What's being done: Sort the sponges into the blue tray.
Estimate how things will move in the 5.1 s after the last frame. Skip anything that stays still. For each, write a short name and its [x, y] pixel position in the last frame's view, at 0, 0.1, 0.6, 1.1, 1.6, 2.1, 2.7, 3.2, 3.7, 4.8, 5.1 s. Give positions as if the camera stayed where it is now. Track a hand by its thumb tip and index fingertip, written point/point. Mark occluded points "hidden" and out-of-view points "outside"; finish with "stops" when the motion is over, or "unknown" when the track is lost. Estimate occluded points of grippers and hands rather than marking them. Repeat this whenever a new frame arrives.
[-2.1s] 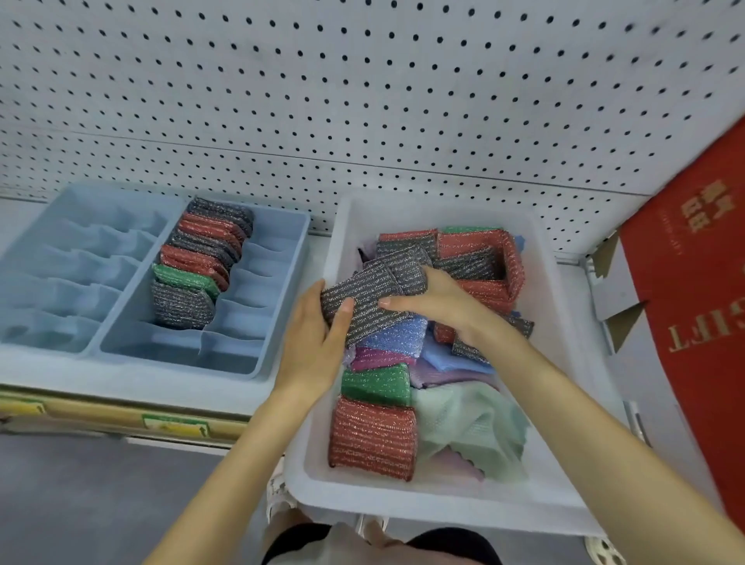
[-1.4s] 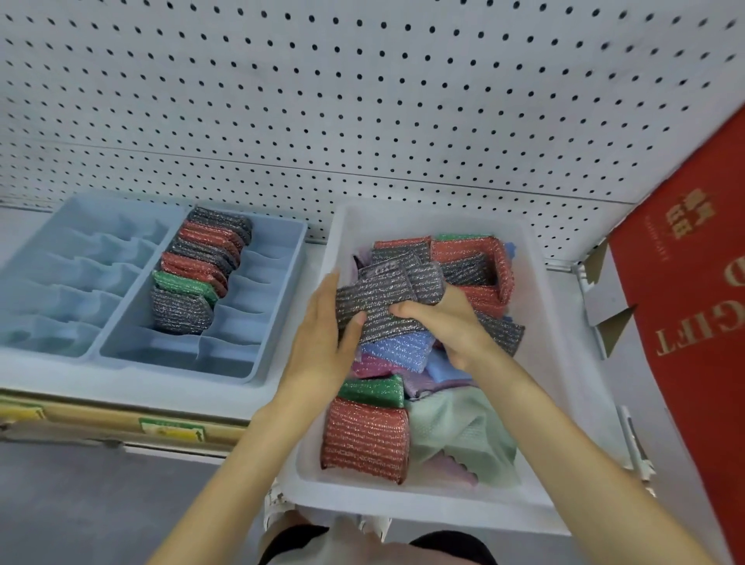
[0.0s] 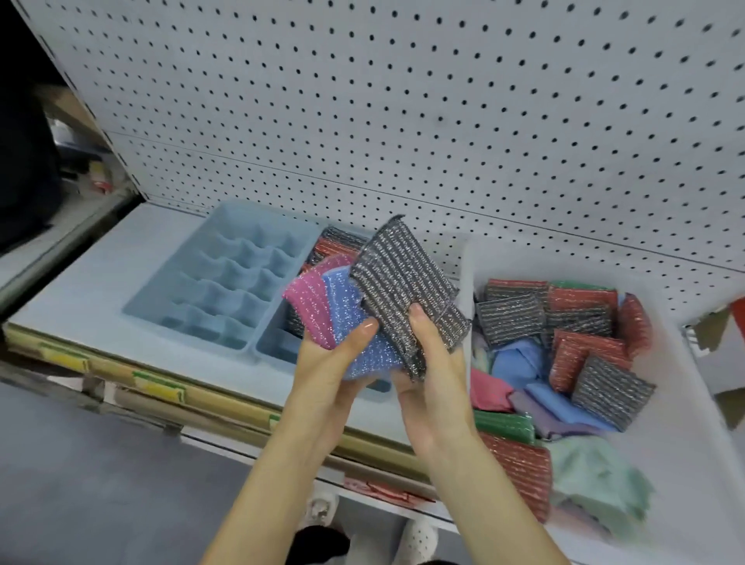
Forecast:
gray striped sponge: [402, 274] [367, 268] [309, 274] [377, 271] [386, 251] [306, 306] [300, 319] [302, 317] [302, 316] hidden hidden
gray striped sponge: [410, 344] [381, 340] [323, 341] [380, 334] [314, 311] [195, 309] [196, 301] [192, 301] [195, 303] [236, 303] [272, 289]
gray striped sponge: [449, 327] [423, 325] [359, 330] [347, 290] [335, 254] [214, 270] [220, 264] [216, 264] [219, 266] hidden hidden
blue sponge: [355, 326] [328, 326] [272, 315] [338, 317] [274, 268] [145, 279] [151, 269] [147, 269] [150, 273] [186, 279] [199, 295]
pink sponge: [312, 301] [283, 299] [233, 272] [308, 262] [235, 262] [112, 275] [122, 265] [117, 266] [122, 269] [152, 271] [149, 271]
left hand: [390, 325]/[370, 294] [348, 326]/[342, 292] [295, 311]/[288, 275] [373, 308]/[354, 271] [286, 295]/[281, 269] [162, 293]/[151, 274] [171, 283]/[160, 269] [167, 283]/[157, 270] [171, 286]/[162, 274] [167, 289]/[195, 275] [186, 304]/[182, 280]
right hand: [407, 313]/[412, 287] [371, 309]/[390, 288] [305, 317]/[327, 292] [378, 295]/[406, 287] [398, 266]/[400, 259] [336, 313]/[339, 298] [323, 333]/[322, 327] [307, 327]/[320, 298] [309, 319]/[322, 294] [229, 296]/[242, 294] [269, 287]/[266, 279]

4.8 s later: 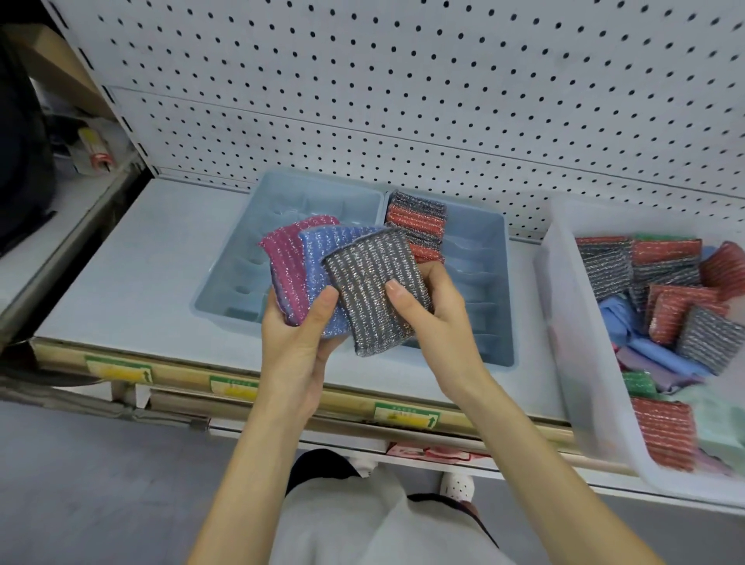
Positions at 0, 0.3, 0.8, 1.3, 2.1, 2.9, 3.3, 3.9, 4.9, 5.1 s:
gray striped sponge: [377, 290] [395, 271] [397, 288] [407, 304] [394, 300] stops
gray striped sponge: hidden hidden [305, 259] [321, 255] [336, 254] [438, 279] [400, 307] [394, 322] [395, 313] [395, 310]
blue sponge: [326, 268] [325, 285] [253, 287] [264, 284] [278, 282] [274, 279] [283, 300] [278, 306] [386, 297] [419, 295]
pink sponge: [289, 262] [267, 261] [187, 271] [199, 267] [212, 263] [216, 257] [226, 281] [220, 288] [318, 288] [282, 292]
left hand: [343, 283]/[316, 262] [329, 297]/[295, 269] [244, 299]/[217, 273] [257, 294]/[229, 270] [271, 292]/[243, 266] [266, 284]/[249, 264] [271, 301]/[256, 281] [263, 308]/[250, 286] [318, 293]/[320, 281] [269, 295]/[271, 284]
right hand: [384, 283]/[395, 279] [415, 268]/[398, 259] [423, 287]/[426, 278] [473, 323]/[427, 292] [429, 316]/[409, 302] [443, 284]/[459, 259] [410, 305]/[397, 286] [415, 326]/[397, 296] [401, 311]/[404, 295] [440, 311]/[450, 281]

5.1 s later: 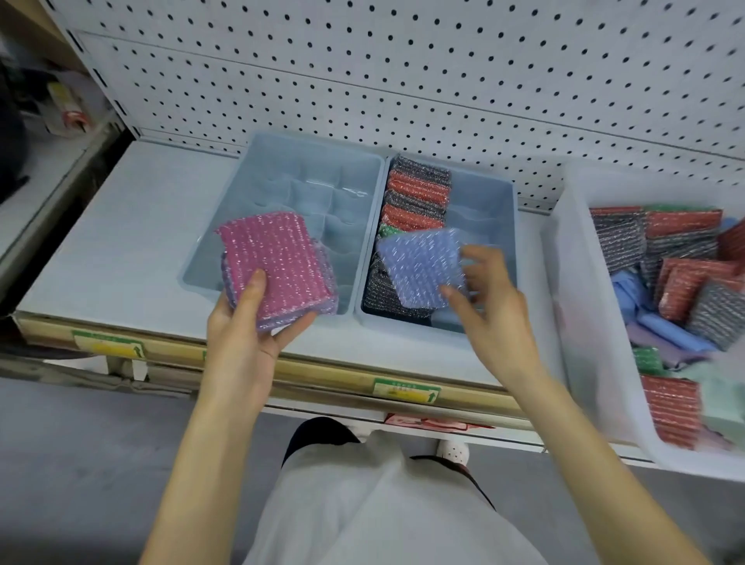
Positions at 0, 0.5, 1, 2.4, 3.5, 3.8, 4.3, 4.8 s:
blue sponge: [421, 268] [404, 302] [422, 298] stops
pink sponge: [275, 264] [261, 279] [311, 277] [398, 301] [426, 309] stops
lavender sponge: [324, 285] [312, 296] [349, 321] [288, 287] [521, 197] [490, 174] [466, 193] [464, 192]
left hand: [260, 268]/[263, 257] [247, 282]/[252, 269] [301, 281]/[304, 267] [262, 273]/[270, 260] [468, 223]/[454, 197] [465, 236]/[449, 207] [455, 236]/[434, 218] [549, 202]/[544, 195]
right hand: [444, 286]/[456, 253] [432, 308]/[420, 291] [429, 261]/[414, 254] [419, 303]/[401, 271] [539, 203]/[556, 162] [502, 165]/[509, 157] [486, 191]/[483, 179] [640, 193]/[631, 178]

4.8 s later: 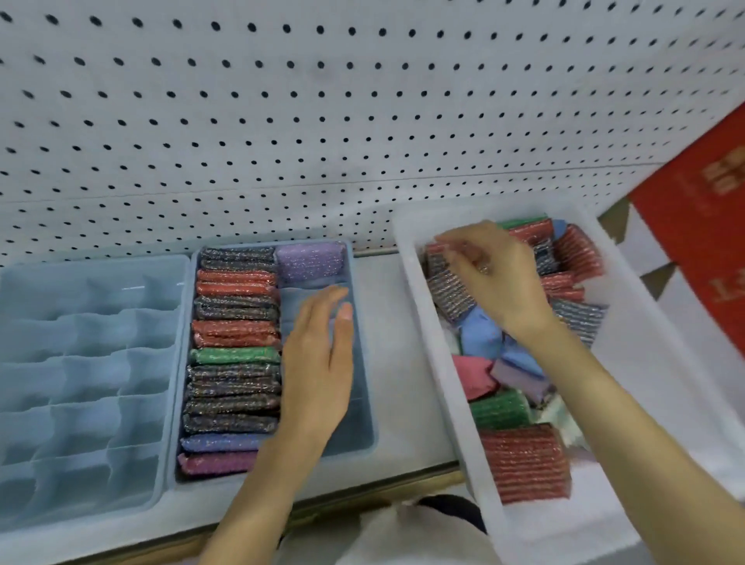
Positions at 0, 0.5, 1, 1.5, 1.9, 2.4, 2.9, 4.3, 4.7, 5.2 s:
gray striped sponge: [579, 322] [579, 322] [579, 322] [579, 322] [559, 340] [520, 314] [310, 252] [285, 271] stops
red striped sponge: [563, 296] [563, 296] [561, 303] [626, 364] [538, 402] [367, 469] [145, 462] [224, 356] [294, 266] [301, 270]
red striped sponge: [556, 282] [556, 282] [590, 309] hidden hidden hidden hidden [139, 363] [151, 396] [167, 399]
gray striped sponge: [521, 270] [521, 270] [564, 262] hidden hidden hidden hidden hidden hidden hidden
left hand: [346, 307]/[352, 285] [504, 333]/[472, 304] [528, 339]/[479, 307] [662, 359]/[586, 324] [582, 397]/[493, 364] [379, 459]/[338, 419] [136, 453]/[145, 409] [164, 350]/[197, 325] [134, 377]/[165, 356] [155, 377]/[165, 363]
right hand: [451, 252]/[438, 239] [536, 314]/[501, 233] [559, 306]/[552, 250] [676, 316]/[604, 319] [584, 352]/[576, 318] [541, 322]/[557, 293] [334, 254]/[323, 228] [232, 352]/[240, 339] [318, 263]/[307, 244] [353, 286]/[325, 264]

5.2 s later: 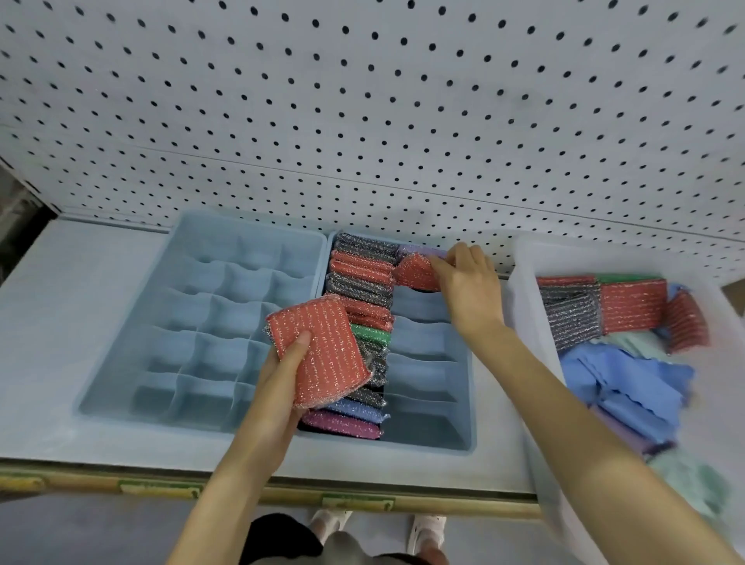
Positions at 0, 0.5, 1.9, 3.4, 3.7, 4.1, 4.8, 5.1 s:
red striped sponge: [319, 351] [319, 350] [422, 311] [416, 281] stops
gray striped sponge: hidden hidden [367, 353] [441, 287] [418, 297] stops
gray striped sponge: hidden hidden [386, 385] [319, 340] [327, 355] [343, 346] [421, 297] [416, 303]
left hand: [309, 330]/[313, 320] [310, 329]/[318, 321] [342, 329]/[352, 317] [306, 325]/[318, 310] [318, 345]/[321, 326] [334, 342]/[331, 321] [363, 351]/[357, 329] [366, 351]/[361, 321]
right hand: [463, 297]/[443, 271] [456, 306]/[442, 286] [442, 314]/[451, 310] [464, 284]/[460, 278] [442, 301]/[432, 294] [443, 288]/[439, 287] [458, 318]/[440, 288] [465, 336]/[439, 310]

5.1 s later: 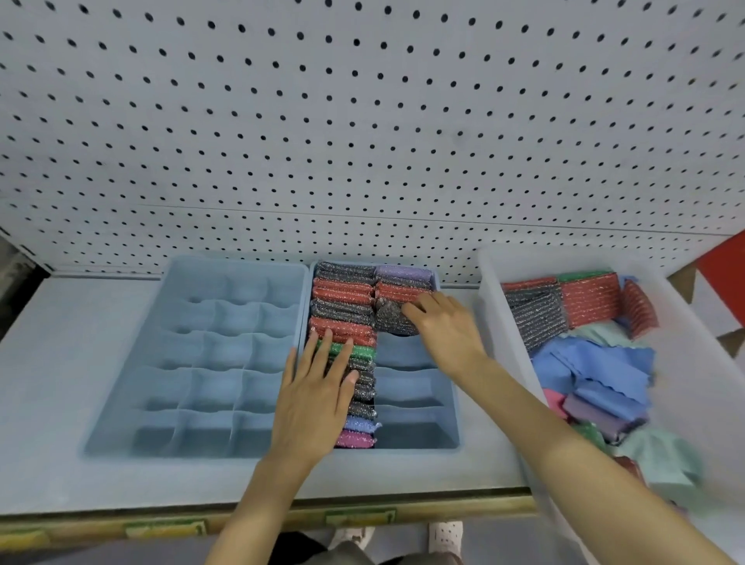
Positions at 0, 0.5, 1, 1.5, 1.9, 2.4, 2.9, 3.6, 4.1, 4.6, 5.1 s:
bunch of gray and red sponges: [536, 311] [536, 311] [536, 311] [536, 311] [527, 321] [586, 291] [561, 326] [582, 360] [580, 378] [458, 405] [279, 417]
red striped sponge: [638, 308] [638, 308] [638, 308] [638, 308] [638, 308] [638, 308] [594, 349] [582, 352] [655, 298] [510, 360] [418, 308]
red striped sponge: [590, 299] [590, 299] [590, 299] [590, 299] [590, 299] [588, 306] [587, 312] [573, 326] [600, 296] [452, 380] [296, 374]
left hand: [352, 365]/[347, 340] [362, 355]/[353, 318] [359, 357]/[351, 326] [552, 356]/[527, 326] [570, 354]/[526, 318] [624, 320]/[550, 287] [587, 324]/[556, 317] [605, 355]/[570, 343] [579, 365]/[550, 353] [537, 393]/[428, 363] [280, 385]/[268, 366]
right hand: [444, 343]/[417, 322] [441, 354]/[417, 338] [438, 322]/[408, 310] [571, 332]/[565, 305] [531, 328]/[525, 281] [588, 302]/[603, 270] [613, 328]/[600, 305] [607, 352]/[593, 321] [712, 306]/[677, 293] [544, 362]/[528, 347] [442, 315]/[440, 298]

